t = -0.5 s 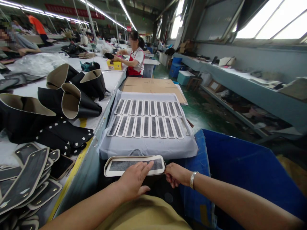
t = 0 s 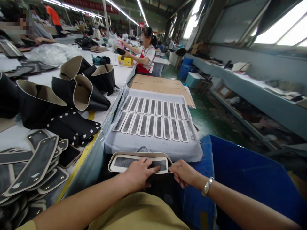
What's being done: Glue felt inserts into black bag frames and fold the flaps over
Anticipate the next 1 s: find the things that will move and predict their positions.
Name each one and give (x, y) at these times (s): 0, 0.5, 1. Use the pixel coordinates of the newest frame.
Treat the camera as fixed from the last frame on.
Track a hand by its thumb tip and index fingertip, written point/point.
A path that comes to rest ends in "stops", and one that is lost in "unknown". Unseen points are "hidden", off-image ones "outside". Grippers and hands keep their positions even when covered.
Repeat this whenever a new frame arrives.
left hand: (149, 188)/(160, 168) (154, 178)/(160, 170) (156, 177)/(160, 168)
right hand: (171, 170)/(176, 178) (174, 161)/(174, 173) (142, 167)/(145, 167)

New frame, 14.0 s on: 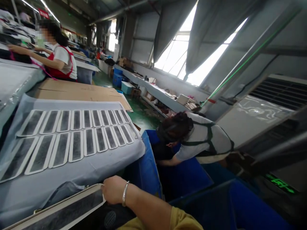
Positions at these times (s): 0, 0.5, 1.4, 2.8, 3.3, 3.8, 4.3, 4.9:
grey insert panel with cream border: (65, 214) outside (50, 228) (53, 229) (60, 224) outside outside outside
black bag body with cream lining: (86, 224) outside outside outside outside outside outside outside
right hand: (106, 200)/(107, 196) (106, 193)/(104, 192) (95, 188)/(96, 193) (94, 191)/(96, 191) (102, 195)/(109, 192) (98, 189)/(102, 203) (102, 193)/(105, 199) (101, 198)/(105, 201)

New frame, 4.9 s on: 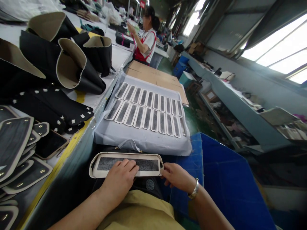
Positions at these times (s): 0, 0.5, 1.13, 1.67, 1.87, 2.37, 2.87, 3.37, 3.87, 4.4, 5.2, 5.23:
grey insert panel with cream border: (127, 165) (131, 165) (135, 165) (134, 165) (134, 165) (130, 165) (129, 166) (129, 165) (130, 166) (129, 165) (136, 165) (136, 165)
black bag body with cream lining: (134, 184) (121, 187) (126, 185) (125, 185) (128, 185) (129, 184) (128, 184) (129, 184) (130, 185) stops
left hand: (132, 176)/(138, 170) (90, 168)/(77, 183) (94, 162)/(91, 170) (96, 159)/(91, 169) (96, 160)/(92, 170) (100, 166)/(89, 179) (100, 167)/(95, 172) (104, 170)/(96, 174) (93, 168)/(90, 178) (93, 168)/(91, 177) (93, 166)/(91, 173) (95, 165)/(91, 173)
right hand: (160, 170)/(161, 175) (156, 163)/(159, 161) unknown

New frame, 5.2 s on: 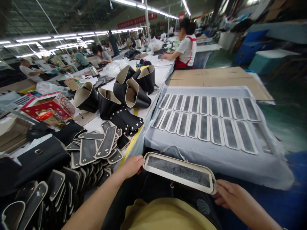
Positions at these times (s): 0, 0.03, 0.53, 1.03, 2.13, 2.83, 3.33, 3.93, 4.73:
grey insert panel with cream border: (178, 172) (179, 172) (177, 172) (173, 171) (172, 170) (173, 171) (171, 170) (169, 167) (176, 172)
black bag body with cream lining: (171, 190) (172, 190) (172, 191) (172, 192) (168, 187) (167, 187) (166, 186) (163, 183) (170, 191)
left hand: (144, 162)/(142, 166) (145, 161)/(142, 166) (147, 159)/(145, 166) (152, 160)/(145, 166) (199, 197)/(201, 185) (200, 191)/(203, 183) (198, 196)/(201, 183) (198, 198)/(200, 182) (143, 158)/(142, 160)

